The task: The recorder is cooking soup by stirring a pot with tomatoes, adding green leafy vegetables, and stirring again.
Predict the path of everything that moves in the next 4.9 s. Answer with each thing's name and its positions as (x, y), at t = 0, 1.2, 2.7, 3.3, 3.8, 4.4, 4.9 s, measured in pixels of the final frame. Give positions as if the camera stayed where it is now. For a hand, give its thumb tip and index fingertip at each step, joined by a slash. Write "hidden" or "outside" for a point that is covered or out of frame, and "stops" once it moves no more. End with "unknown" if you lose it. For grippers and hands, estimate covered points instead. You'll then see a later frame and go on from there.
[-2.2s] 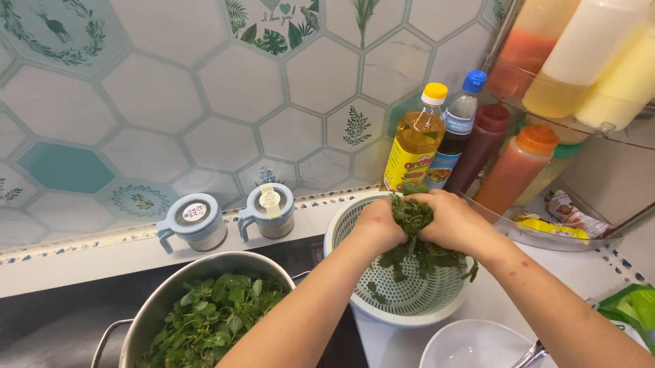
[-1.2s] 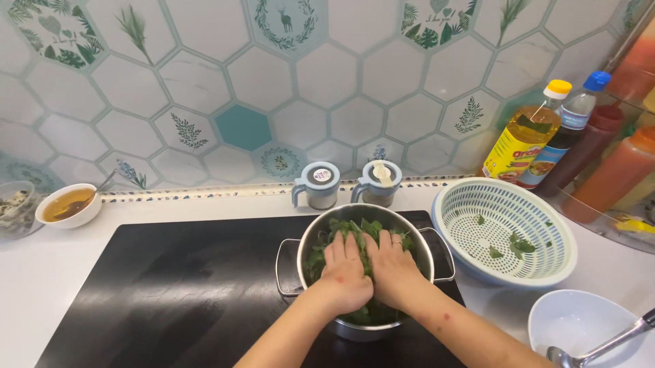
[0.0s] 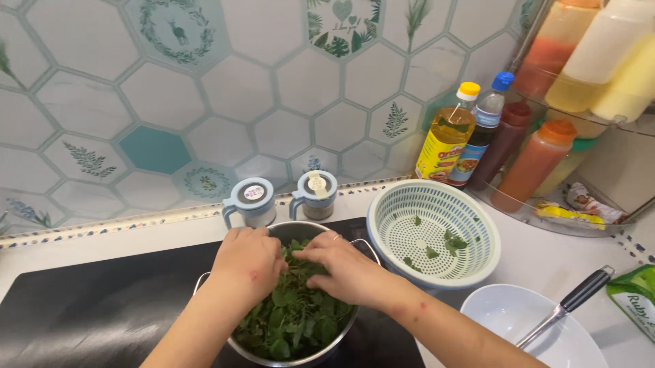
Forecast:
small clump of leaf scraps: (452, 242) (434, 254) (353, 204) (280, 249) hidden hidden hidden
left hand: (281, 268)/(274, 261) (408, 227)/(409, 225) (312, 231)/(308, 219) (264, 258)/(265, 253) (293, 262)/(283, 246) (404, 217)/(393, 191) (390, 223)/(384, 227)
right hand: (314, 281)/(301, 260) (427, 255)/(423, 250) (340, 214)/(340, 209) (295, 251)/(280, 233) (306, 247)/(287, 210) (481, 241)/(480, 229) (528, 308)/(523, 304)

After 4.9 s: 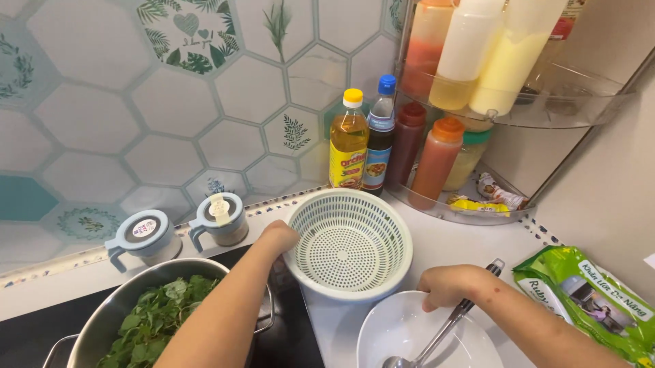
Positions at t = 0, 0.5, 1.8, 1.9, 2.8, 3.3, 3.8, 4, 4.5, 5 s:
bunch of leafy greens: (162, 319) (162, 319) (162, 319) (162, 319) (162, 319) (162, 319) (162, 319) (152, 367) outside (162, 361)
white and blue plastic colander: (348, 244) (343, 201) (548, 243) (549, 259) (467, 248) (419, 267) stops
large white bowl: (428, 340) (394, 321) (350, 294) stops
steel ladle with black handle: (445, 327) (414, 301) (385, 289) (385, 289) (344, 268) (269, 292) outside outside outside outside
left hand: (297, 239)/(293, 243) (267, 191)/(272, 196) (471, 247)/(433, 221) (472, 282)/(430, 233) (379, 224)/(359, 220) (301, 241)/(307, 209) (83, 329)/(82, 335) (91, 329)/(106, 336) (74, 340)/(92, 346) (73, 341)/(93, 345)
right hand: (427, 310)/(427, 305) (410, 278)/(408, 266) (617, 227)/(599, 232) (615, 237)/(599, 243) (510, 249)/(519, 244) (327, 235)/(360, 232) (167, 287)/(157, 268) outside outside outside

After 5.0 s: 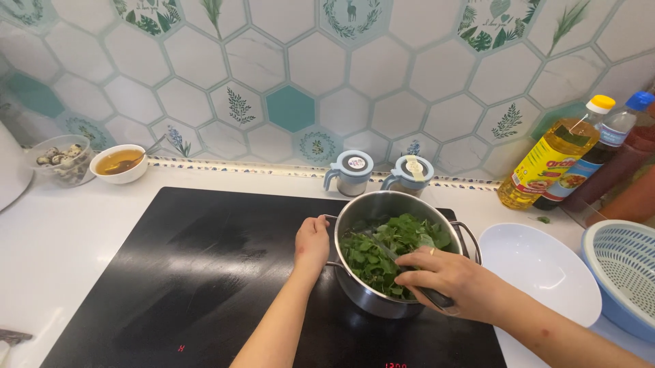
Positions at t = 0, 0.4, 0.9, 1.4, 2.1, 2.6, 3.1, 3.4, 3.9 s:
steel ladle with black handle: (401, 265) (415, 238) (429, 224) (437, 225) (433, 228) (458, 225) (403, 256) (420, 234) (416, 246)
right hand: (413, 292)/(400, 281) (445, 269)/(418, 255) (429, 222)/(427, 224) (454, 239)/(444, 230) (442, 257)/(426, 245) (484, 262)/(467, 251) (426, 288)/(409, 277) (437, 269)/(422, 257) (435, 280)/(420, 270)

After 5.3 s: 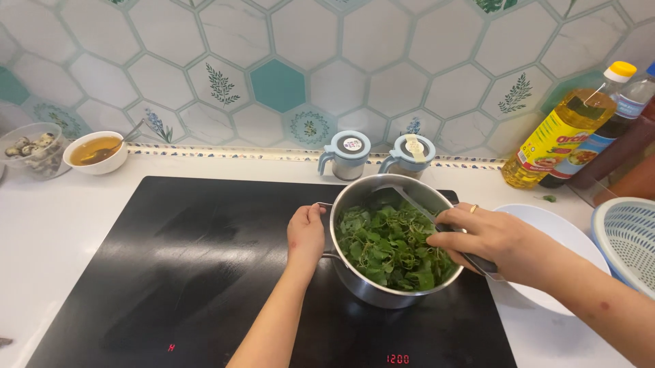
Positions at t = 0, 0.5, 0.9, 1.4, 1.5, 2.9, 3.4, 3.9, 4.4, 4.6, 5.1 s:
steel ladle with black handle: (435, 222) (449, 210) (432, 209) (453, 240) (458, 222) (431, 238) (417, 240) (427, 222) (434, 226) (399, 245) (431, 211)
right hand: (457, 255)/(436, 239) (437, 204)/(441, 220) (434, 218)/(433, 215) (434, 245)/(442, 246) (444, 213)/(452, 232) (447, 268)/(433, 248) (424, 270)/(415, 251) (435, 250)/(423, 237) (461, 259)/(435, 240) (436, 280)/(401, 263) (447, 244)/(431, 231)

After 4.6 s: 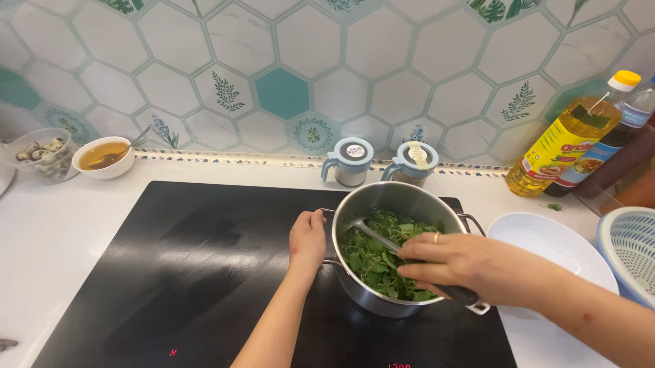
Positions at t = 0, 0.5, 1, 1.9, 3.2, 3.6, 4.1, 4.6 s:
steel ladle with black handle: (401, 252) (434, 219) (436, 225) (441, 221) (434, 234) (409, 263) (400, 257) (423, 238)
right hand: (438, 289)/(403, 270) (450, 252)/(433, 238) (461, 251)/(443, 240) (460, 243)/(445, 229) (449, 263)/(435, 250) (426, 295)/(412, 284) (439, 300)/(404, 285) (434, 267)/(416, 253)

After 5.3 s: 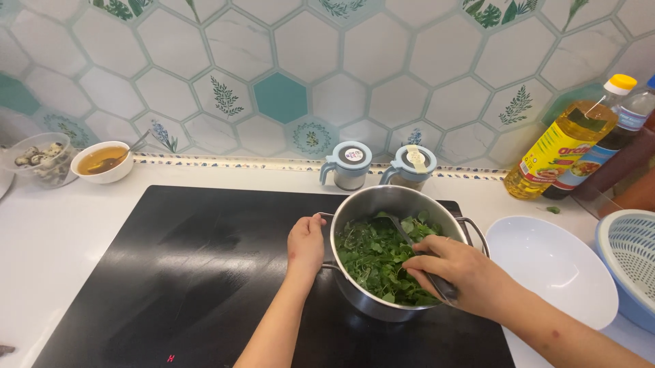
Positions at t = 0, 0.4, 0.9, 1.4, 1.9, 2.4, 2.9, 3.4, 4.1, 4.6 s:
steel ladle with black handle: (414, 247) (423, 229) (436, 218) (437, 218) (412, 232) (437, 248) (431, 231) (418, 212) (438, 236) (489, 226)
right hand: (416, 279)/(408, 267) (430, 262)/(420, 248) (438, 195)/(431, 213) (453, 247)/(439, 235) (399, 240)/(406, 240) (440, 279)/(439, 272) (411, 232)/(431, 231) (396, 196)/(414, 214) (445, 265)/(436, 250) (513, 246)/(492, 222)

